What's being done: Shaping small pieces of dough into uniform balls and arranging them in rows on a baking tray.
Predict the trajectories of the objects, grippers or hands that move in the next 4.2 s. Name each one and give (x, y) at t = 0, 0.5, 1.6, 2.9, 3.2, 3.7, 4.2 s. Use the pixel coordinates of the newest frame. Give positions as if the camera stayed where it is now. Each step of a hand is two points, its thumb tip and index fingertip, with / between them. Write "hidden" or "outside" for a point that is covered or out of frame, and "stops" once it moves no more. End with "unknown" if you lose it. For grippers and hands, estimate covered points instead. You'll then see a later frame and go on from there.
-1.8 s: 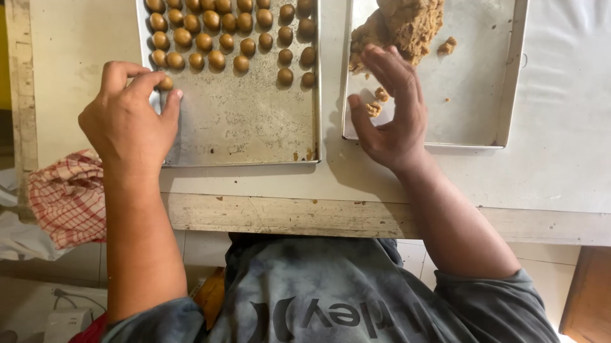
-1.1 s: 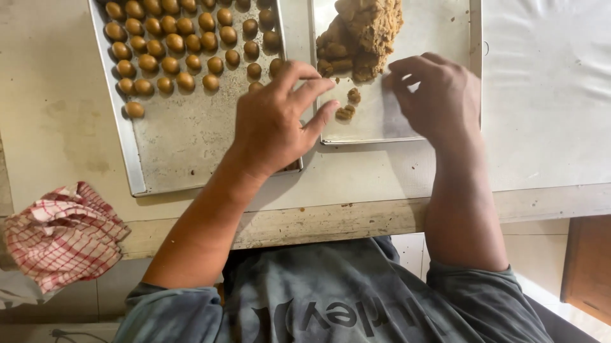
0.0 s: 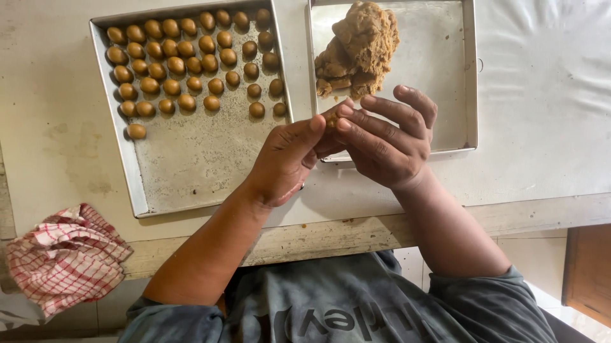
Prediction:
left hand: (323, 120)/(351, 105) (324, 129)/(329, 104) (203, 98)/(269, 57) (207, 102)/(270, 56) (193, 101)/(258, 55) (217, 104)/(296, 70) (189, 101)/(255, 55)
right hand: (338, 124)/(334, 123) (326, 139)/(323, 126) (300, 198)/(268, 167) (294, 232)/(264, 206) (296, 214)/(271, 187) (283, 205)/(261, 179) (291, 217)/(262, 192)

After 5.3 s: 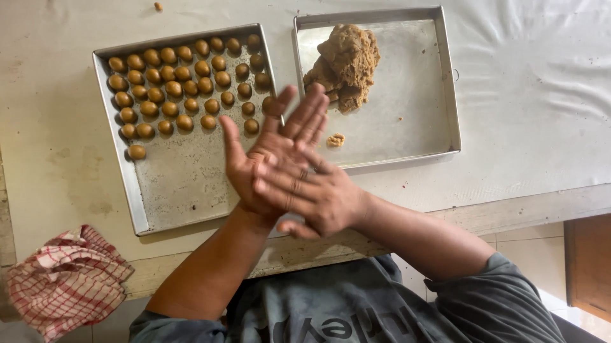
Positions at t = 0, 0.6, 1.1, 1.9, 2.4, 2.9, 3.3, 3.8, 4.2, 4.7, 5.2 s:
small brown dough ball: hidden hidden hidden (279, 160) (273, 181) hidden hidden hidden hidden hidden (265, 168)
left hand: (219, 115)/(290, 85) (199, 124)/(262, 79) (214, 126)/(286, 86) (201, 128)/(272, 84) (215, 131)/(285, 93) (222, 126)/(296, 95) (203, 133)/(261, 82) (198, 125)/(257, 77) (209, 127)/(275, 86) (209, 128)/(277, 85) (191, 125)/(249, 78)
right hand: (280, 230)/(258, 187) (291, 230)/(262, 205) (292, 195)/(268, 162) (304, 194)/(279, 167) (285, 239)/(256, 221) (288, 193)/(268, 162) (284, 187)/(268, 155) (287, 225)/(260, 204) (284, 227)/(259, 199) (290, 197)/(267, 151) (291, 209)/(265, 190)

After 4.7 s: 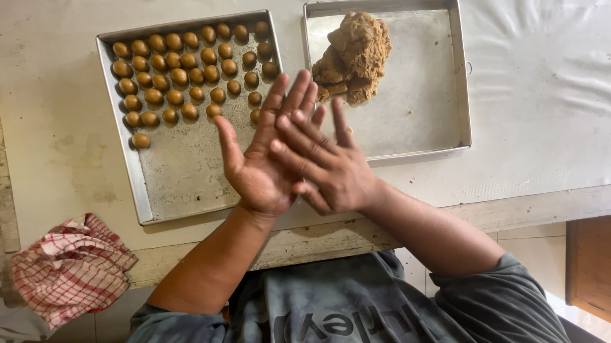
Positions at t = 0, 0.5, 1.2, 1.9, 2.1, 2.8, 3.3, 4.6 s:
small brown dough ball: hidden (271, 161) (282, 153) (321, 141) (333, 138) (331, 139) (321, 151) (323, 130)
left hand: (214, 118)/(284, 75) (195, 115)/(255, 67) (210, 111)/(277, 75) (272, 117)/(331, 104) (317, 131)/(342, 120) (324, 143)/(338, 125) (308, 144)/(334, 141) (311, 131)/(326, 118)
right hand: (296, 191)/(273, 144) (297, 203)/(271, 183) (304, 187)/(285, 159) (314, 163)/(315, 150) (337, 149)/(339, 131) (352, 154)/(345, 125) (361, 147)/(346, 122) (350, 135)/(335, 121)

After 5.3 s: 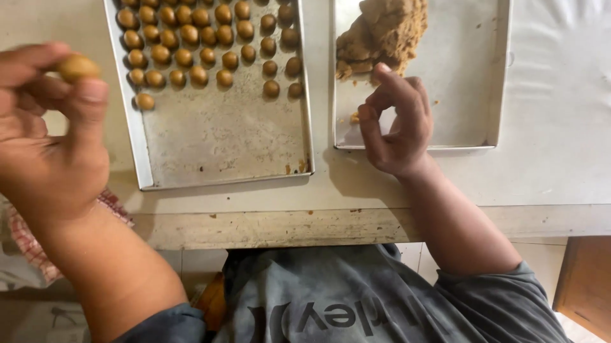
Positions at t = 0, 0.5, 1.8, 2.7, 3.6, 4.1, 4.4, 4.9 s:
small brown dough ball: (78, 70) (157, 106) (168, 103) stops
left hand: (94, 77)/(60, 54) (161, 112)/(153, 105) (145, 110)/(152, 93) (152, 102)/(155, 99) (254, 99)/(233, 72) (331, 122)/(325, 107) (330, 123)/(324, 111) (334, 140)/(325, 120)
right hand: (370, 104)/(380, 73) (371, 101)/(386, 68) (374, 102)/(376, 74) (374, 103)/(373, 76) (395, 63)/(461, 11) (411, 80)/(422, 34) (382, 80)/(421, 46) (429, 64)/(424, 59)

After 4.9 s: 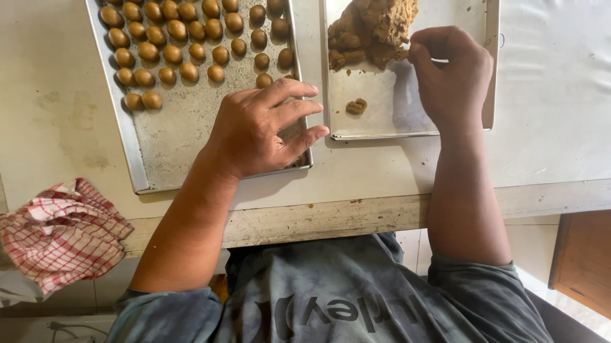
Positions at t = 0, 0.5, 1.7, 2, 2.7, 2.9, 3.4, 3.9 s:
small lump of brown dough: hidden (409, 59) (411, 72) (419, 84) (379, 79) (376, 70) (367, 83) (373, 79)
left hand: (328, 128)/(317, 108) (326, 129)/(319, 110) (322, 126)/(321, 113) (322, 126)/(320, 117) (388, 97)/(378, 66) (379, 86)/(371, 58) (381, 95)/(371, 87) (380, 89)/(377, 82)
right hand: (419, 48)/(414, 42) (417, 61)/(409, 46) (418, 66)/(412, 69) (419, 77)/(422, 77) (391, 71)/(389, 70) (390, 69)/(383, 60) (377, 86)/(382, 83) (418, 66)/(421, 60)

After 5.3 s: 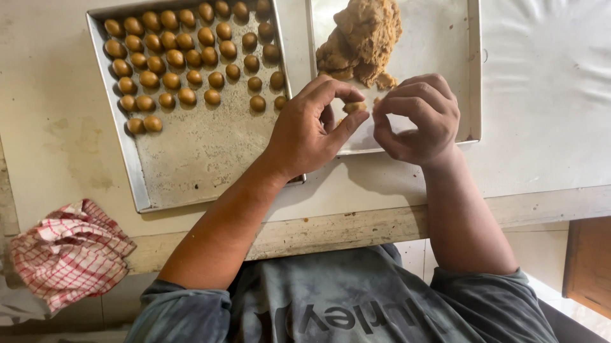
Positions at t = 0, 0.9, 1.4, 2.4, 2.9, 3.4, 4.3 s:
small lump of brown dough: (354, 107) (357, 103) (353, 106) (363, 125) hidden hidden hidden
left hand: (363, 112)/(362, 96) (364, 114)/(363, 90) (363, 115)/(363, 94) (366, 135)/(376, 112) (319, 105)/(364, 73) (308, 100)/(353, 94) (310, 166)/(310, 75)
right hand: (374, 107)/(378, 108) (369, 107)/(368, 105) (366, 107)/(368, 108) (434, 64)/(432, 53) (329, 155)/(328, 101) (315, 162)/(297, 113) (276, 213)/(242, 154)

